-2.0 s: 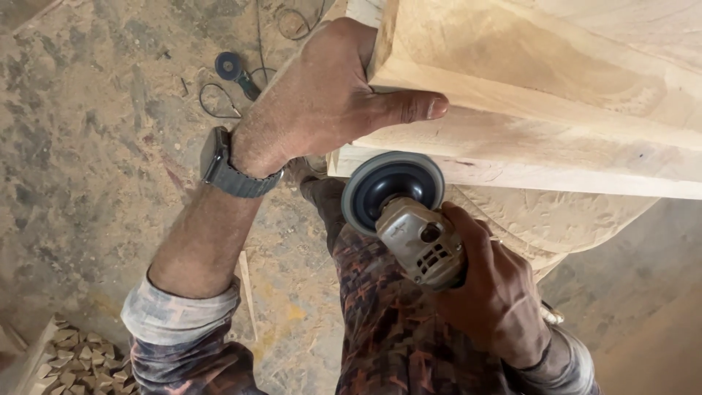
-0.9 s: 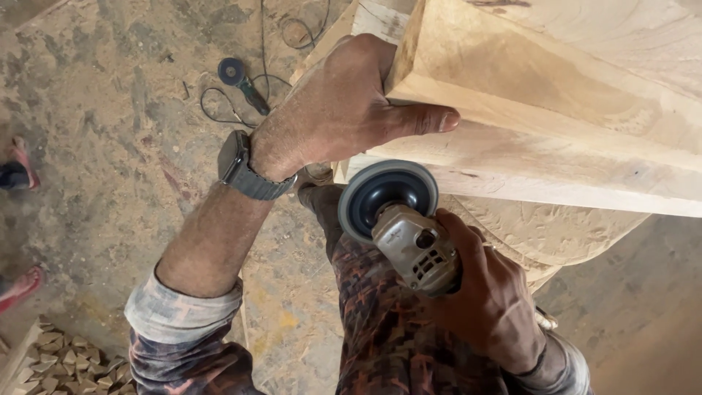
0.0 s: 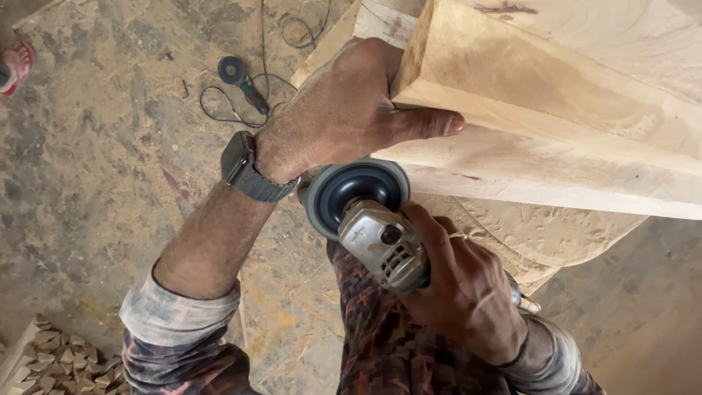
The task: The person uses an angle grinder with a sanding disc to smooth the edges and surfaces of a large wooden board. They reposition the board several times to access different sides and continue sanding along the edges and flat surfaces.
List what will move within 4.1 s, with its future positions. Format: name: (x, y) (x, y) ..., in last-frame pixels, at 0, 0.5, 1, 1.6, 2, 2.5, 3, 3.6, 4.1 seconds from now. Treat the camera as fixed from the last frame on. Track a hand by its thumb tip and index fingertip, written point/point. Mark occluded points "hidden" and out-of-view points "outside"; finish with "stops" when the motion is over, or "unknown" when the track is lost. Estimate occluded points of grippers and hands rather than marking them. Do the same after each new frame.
angle grinder with sanding disc: (380, 239) (450, 243) (467, 253) (420, 233) (407, 235) (387, 246) (377, 234) (416, 241) (465, 252)
large pale wooden board: (548, 105) (556, 106) (581, 112) (579, 110) (571, 111) (566, 110) (562, 110) (570, 109) (584, 112)
left hand: (451, 136)/(455, 91) (449, 130)/(449, 91) (457, 116)/(445, 83) (453, 115)/(440, 80) (454, 121)/(445, 86) (454, 126)/(445, 94) (454, 131)/(442, 99) (455, 129)/(447, 93) (458, 114)/(445, 81)
right hand: (393, 278)/(413, 204) (438, 283)/(484, 222) (453, 287)/(503, 232) (437, 264)/(460, 209) (412, 273)/(439, 206) (411, 273)/(424, 211) (393, 274)/(409, 202) (422, 280)/(450, 214) (445, 288)/(501, 230)

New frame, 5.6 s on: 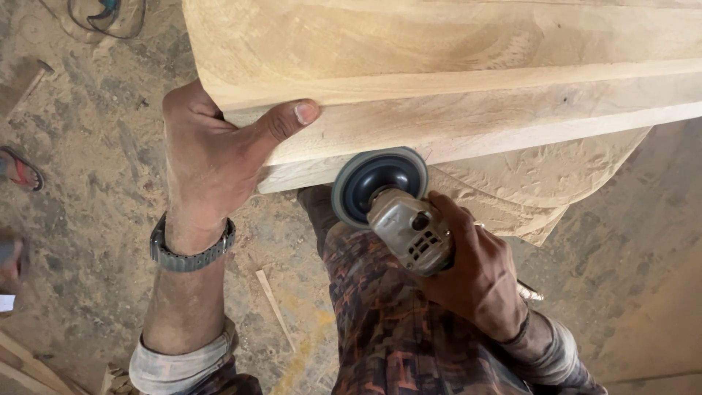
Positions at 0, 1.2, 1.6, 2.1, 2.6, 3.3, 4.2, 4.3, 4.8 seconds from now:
angle grinder with sanding disc: (406, 225) (390, 230) (386, 230) (381, 233) (375, 235) (370, 236) (368, 237) (374, 235) (426, 227)
large pale wooden board: (455, 71) (449, 77) (449, 77) (445, 77) (442, 78) (441, 79) (441, 81) (441, 80) (450, 81)
right hand: (399, 265)/(438, 194) (392, 265)/(418, 194) (393, 269)/(414, 195) (394, 273)/(408, 198) (395, 272)/(404, 198) (386, 273)/(396, 199) (391, 277)/(393, 201) (395, 274)/(399, 199) (413, 264)/(456, 201)

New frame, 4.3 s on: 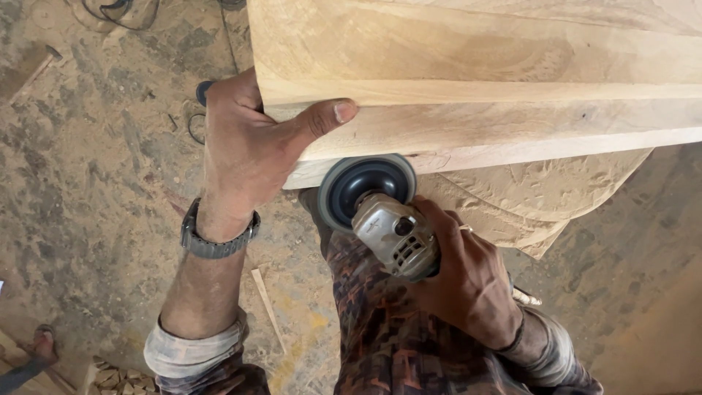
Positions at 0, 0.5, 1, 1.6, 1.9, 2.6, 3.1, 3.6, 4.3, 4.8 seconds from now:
angle grinder with sanding disc: (392, 230) (442, 227) (460, 236) (442, 223) (443, 221) (439, 223) (432, 228) (426, 229) (415, 232) (405, 231)
large pale wooden board: (480, 80) (488, 81) (503, 81) (497, 76) (499, 74) (502, 72) (500, 74) (497, 75) (498, 75) (493, 76)
right hand: (408, 271)/(420, 197) (426, 263)/(474, 203) (441, 275)/(495, 210) (428, 261)/(477, 194) (428, 256)/(479, 194) (420, 263)/(474, 194) (415, 266)/(467, 197) (415, 266)/(459, 200) (413, 268)/(446, 199) (409, 268)/(436, 198)

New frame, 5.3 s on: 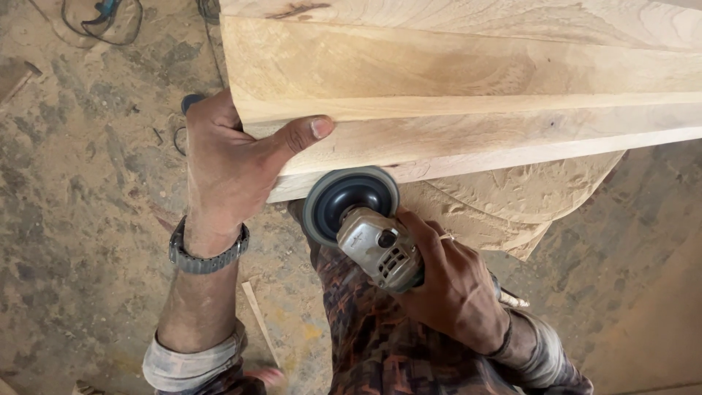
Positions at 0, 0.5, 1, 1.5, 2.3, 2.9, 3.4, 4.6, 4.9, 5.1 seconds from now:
angle grinder with sanding disc: (376, 244) (396, 236) (430, 233) (423, 244) (440, 233) (384, 235) (415, 238) (393, 235) (407, 233) (421, 232)
large pale wooden board: (458, 89) (457, 88) (462, 91) (468, 91) (451, 97) (446, 97) (444, 100) (459, 90) stops
right hand: (390, 283)/(405, 211) (397, 277)/(424, 204) (414, 272)/(462, 205) (416, 281)/(455, 215) (424, 263)/(468, 213) (391, 271)/(413, 203) (410, 278)/(442, 212) (392, 273)/(423, 205) (398, 274)/(437, 205) (409, 270)/(452, 205)

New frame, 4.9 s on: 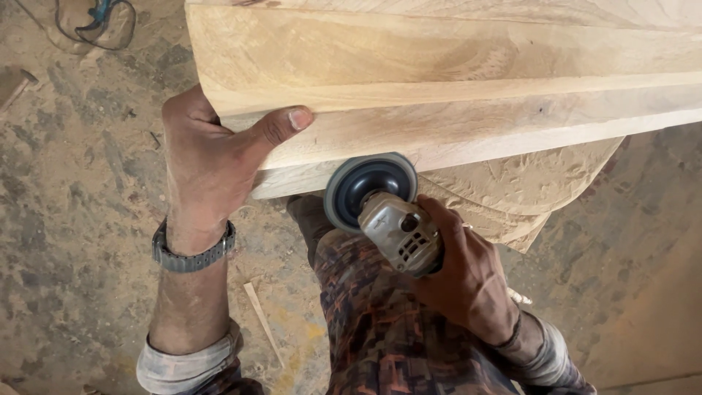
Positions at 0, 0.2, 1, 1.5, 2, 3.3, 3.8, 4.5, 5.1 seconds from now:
angle grinder with sanding disc: (397, 227) (412, 225) (421, 231) (416, 225) (416, 225) (456, 227) (468, 234) (424, 230) (397, 236)
large pale wooden board: (439, 79) (438, 79) (448, 79) (448, 79) (447, 80) (447, 85) (440, 85) (449, 89) (446, 91)
left hand: (304, 117)/(288, 89) (303, 119)/(288, 89) (307, 115)/(278, 88) (306, 116)/(274, 82) (304, 116)/(275, 91) (305, 119)/(267, 93) (289, 126)/(251, 109) (307, 117)/(266, 94) (304, 124)/(263, 99)
right hand: (391, 269)/(425, 198) (401, 265)/(441, 197) (411, 271)/(453, 203) (414, 261)/(446, 199) (408, 260)/(448, 198) (437, 264)/(490, 207) (448, 269)/(504, 215) (414, 271)/(457, 205) (405, 277)/(434, 204)

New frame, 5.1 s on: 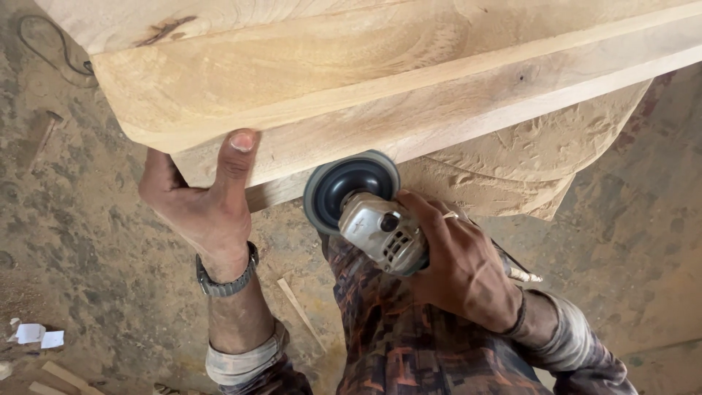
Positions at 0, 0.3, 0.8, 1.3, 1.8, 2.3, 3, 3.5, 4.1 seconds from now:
angle grinder with sanding disc: (380, 227) (389, 223) (465, 218) (404, 222) (477, 198) (398, 224) (510, 186) (422, 219) (436, 209)
large pale wooden board: (393, 71) (389, 71) (394, 70) (385, 74) (380, 76) (389, 75) (370, 77) stops
left hand: (246, 134)/(208, 115) (241, 134)/(205, 116) (237, 142)/(196, 121) (227, 142)/(183, 124) (231, 142)/(183, 119) (238, 136)/(199, 115) (217, 154)/(178, 129) (218, 145)/(164, 123) (208, 147)/(173, 133)
right hand: (396, 267)/(409, 190) (397, 264)/(418, 189) (446, 257)/(494, 194) (409, 256)/(439, 190) (444, 234)/(503, 179) (409, 246)/(432, 196) (462, 221)/(534, 170) (420, 250)/(456, 190) (425, 246)/(468, 183)

